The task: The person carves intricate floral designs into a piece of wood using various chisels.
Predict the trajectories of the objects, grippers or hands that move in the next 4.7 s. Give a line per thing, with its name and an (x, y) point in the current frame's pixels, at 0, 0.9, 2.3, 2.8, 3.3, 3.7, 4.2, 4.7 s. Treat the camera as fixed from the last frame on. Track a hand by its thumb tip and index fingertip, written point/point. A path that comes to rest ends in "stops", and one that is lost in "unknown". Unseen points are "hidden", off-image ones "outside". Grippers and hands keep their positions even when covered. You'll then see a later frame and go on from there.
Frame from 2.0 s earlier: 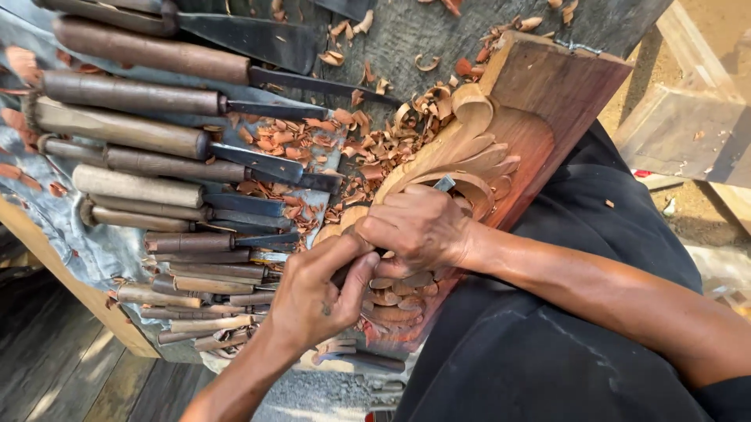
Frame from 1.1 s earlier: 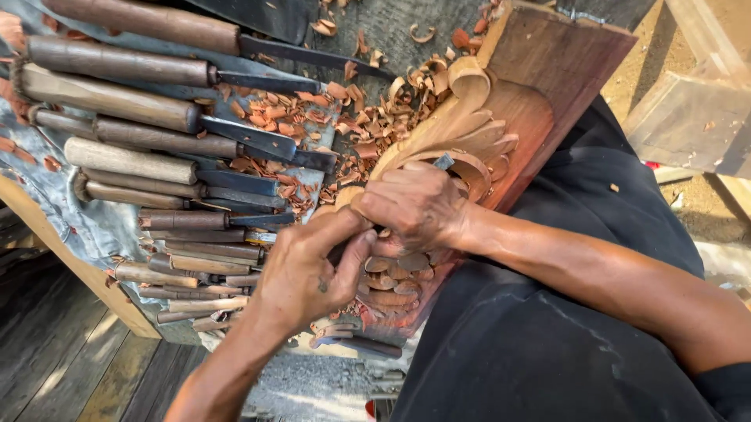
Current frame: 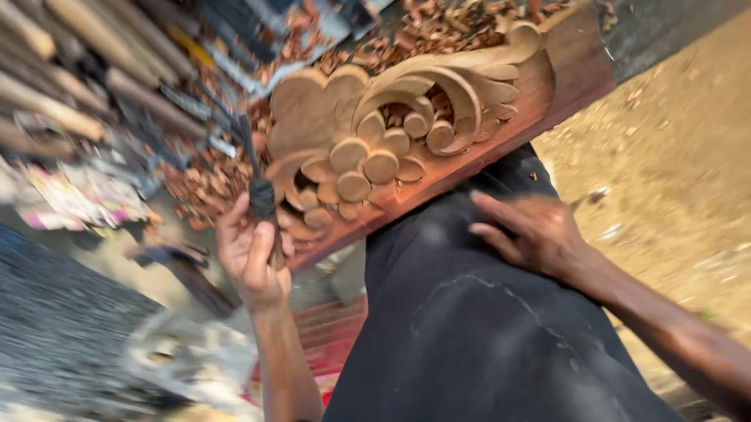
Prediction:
dark-handled carving chisel: (262, 193) (465, 290) (552, 260) (598, 327) (506, 283) (486, 258) (481, 256) (480, 244)
left hand: (264, 229)/(247, 200) (469, 316)/(447, 290) (570, 238)/(574, 244) (645, 327)/(644, 330) (527, 299)/(511, 295) (509, 260)/(494, 254) (504, 258)/(489, 255) (505, 252)/(501, 247)
right hand: (482, 227)/(482, 194) (519, 317)/(503, 298) (621, 355)/(645, 339) (600, 346)/(582, 333) (536, 297)/(505, 279) (498, 282)/(491, 256) (493, 273)/(489, 256) (491, 262)/(490, 248)

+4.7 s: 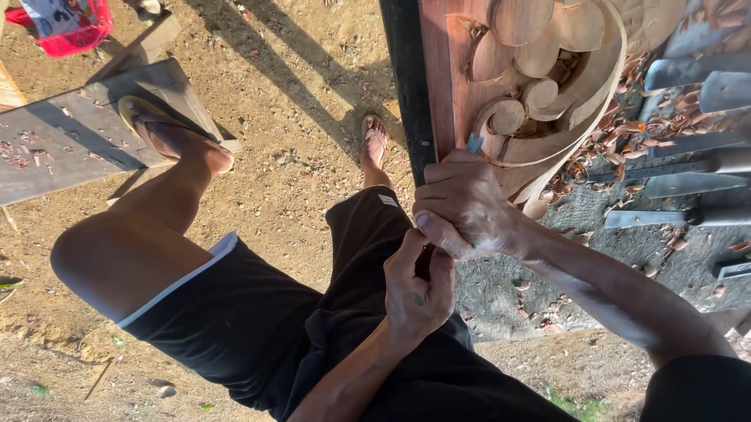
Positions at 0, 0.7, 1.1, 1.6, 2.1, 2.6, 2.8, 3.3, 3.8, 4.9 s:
dark-handled carving chisel: (447, 211) (441, 212) (444, 203) (442, 211) (461, 161) (442, 197) (444, 193) (436, 182) (457, 173) (464, 156)
left hand: (444, 248)/(445, 240) (437, 252)/(438, 242) (438, 240)/(440, 235) (429, 250)/(434, 243) (452, 196)/(450, 190) (421, 236)/(429, 222) (431, 224)/(431, 227) (419, 216)/(422, 214) (439, 204)/(435, 204) (449, 206)/(414, 206)
right hand: (420, 228)/(438, 224) (419, 224)/(437, 220) (419, 216)/(435, 212) (418, 223)/(436, 219) (419, 215)/(434, 212) (404, 221)/(438, 203) (414, 204)/(435, 202) (420, 180)/(431, 185) (430, 183)/(448, 188) (448, 138)/(447, 154)

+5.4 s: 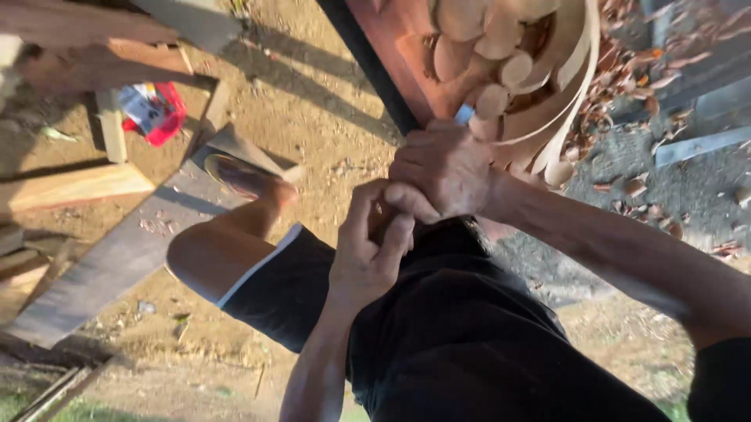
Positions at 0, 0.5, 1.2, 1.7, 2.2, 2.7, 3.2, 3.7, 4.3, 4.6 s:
dark-handled carving chisel: (419, 178) (424, 176) (425, 152) (424, 155) (428, 151) (424, 155) (411, 168) (415, 148) (416, 154) (415, 156)
left hand: (407, 218)/(401, 193) (410, 214)/(411, 192) (415, 186)/(415, 185) (411, 187)/(407, 184) (411, 181)/(412, 176) (409, 185)/(406, 178) (375, 214)/(349, 220) (373, 207)/(332, 213) (393, 193)/(392, 183) (394, 190)/(391, 183)
right hand: (390, 181)/(410, 179) (388, 218)/(419, 185) (401, 152)/(417, 159) (394, 154)/(412, 160) (409, 143)/(421, 156) (399, 149)/(418, 162) (405, 146)/(421, 157) (423, 115)/(421, 130) (384, 161)/(417, 158) (388, 156)/(414, 165)

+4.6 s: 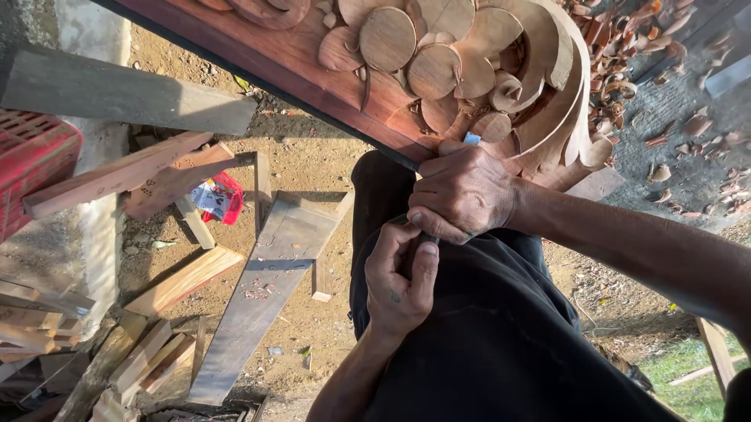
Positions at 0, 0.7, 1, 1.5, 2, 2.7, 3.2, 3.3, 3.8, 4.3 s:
dark-handled carving chisel: (437, 206) (439, 197) (442, 194) (444, 184) (449, 184) (468, 159) (483, 264) (457, 238) (431, 183) (438, 158)
left hand: (430, 245)/(425, 236) (429, 234)/(426, 227) (434, 231)/(426, 222) (437, 220)/(426, 216) (441, 224)/(426, 223) (462, 189)/(451, 181) (469, 310)/(461, 270) (442, 280)/(443, 253) (423, 223)/(414, 221) (429, 192)/(418, 190)
right hand: (414, 219)/(440, 211) (417, 208)/(443, 201) (427, 187)/(448, 191) (424, 187)/(446, 188) (427, 191)/(444, 190) (450, 172)/(461, 173) (459, 266)/(469, 259) (429, 247)/(453, 239) (406, 187)/(431, 187) (421, 164)/(435, 167)

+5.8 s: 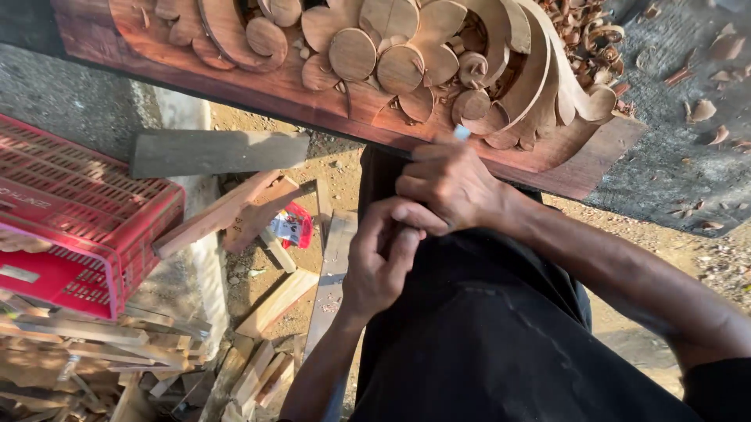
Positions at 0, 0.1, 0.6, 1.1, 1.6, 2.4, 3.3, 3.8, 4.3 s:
dark-handled carving chisel: (422, 193) (418, 184) (417, 170) (420, 168) (415, 170) (422, 151) (436, 149) (440, 145) (445, 145)
left hand: (413, 229)/(415, 211) (409, 219)/(410, 214) (414, 203)/(413, 200) (414, 203)/(415, 197) (410, 202)/(410, 201) (412, 183)/(415, 177) (427, 181)/(422, 173) (428, 176)/(422, 171) (437, 179)/(431, 173)
right hand: (393, 216)/(425, 198) (388, 199)/(422, 189) (398, 172)/(422, 176) (400, 172)/(426, 176) (396, 175)/(423, 177) (402, 155)/(423, 159) (414, 150)/(431, 154) (416, 147)/(439, 149) (422, 148)/(444, 152)

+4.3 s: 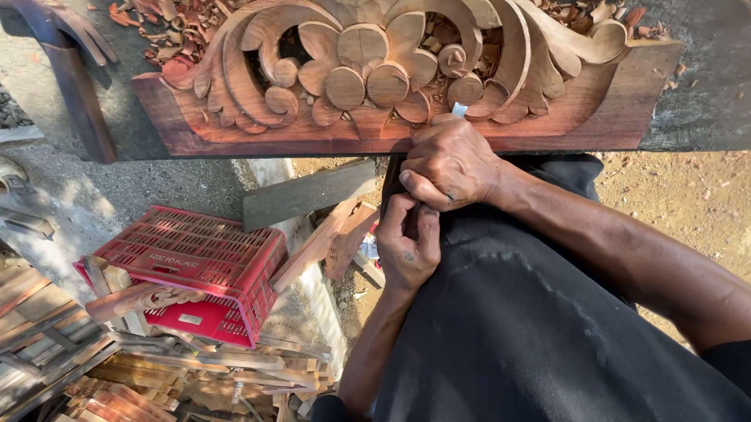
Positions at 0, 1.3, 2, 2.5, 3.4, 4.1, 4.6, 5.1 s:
dark-handled carving chisel: (432, 173) (440, 151) (446, 161) (459, 136) (466, 125) (458, 153) (470, 177) (466, 160)
left hand: (431, 206)/(426, 201) (435, 186)/(432, 177) (439, 192)/(436, 190) (448, 174)/(449, 167) (461, 167)/(458, 177) (458, 187)/(455, 184) (484, 233)/(468, 244) (462, 208)/(453, 235)
right hand: (410, 182)/(435, 179) (418, 160)/(434, 156) (426, 167)/(438, 163) (437, 145)/(446, 150) (444, 145)/(460, 145) (442, 164)/(462, 159) (448, 173)/(473, 167) (453, 164)/(462, 162)

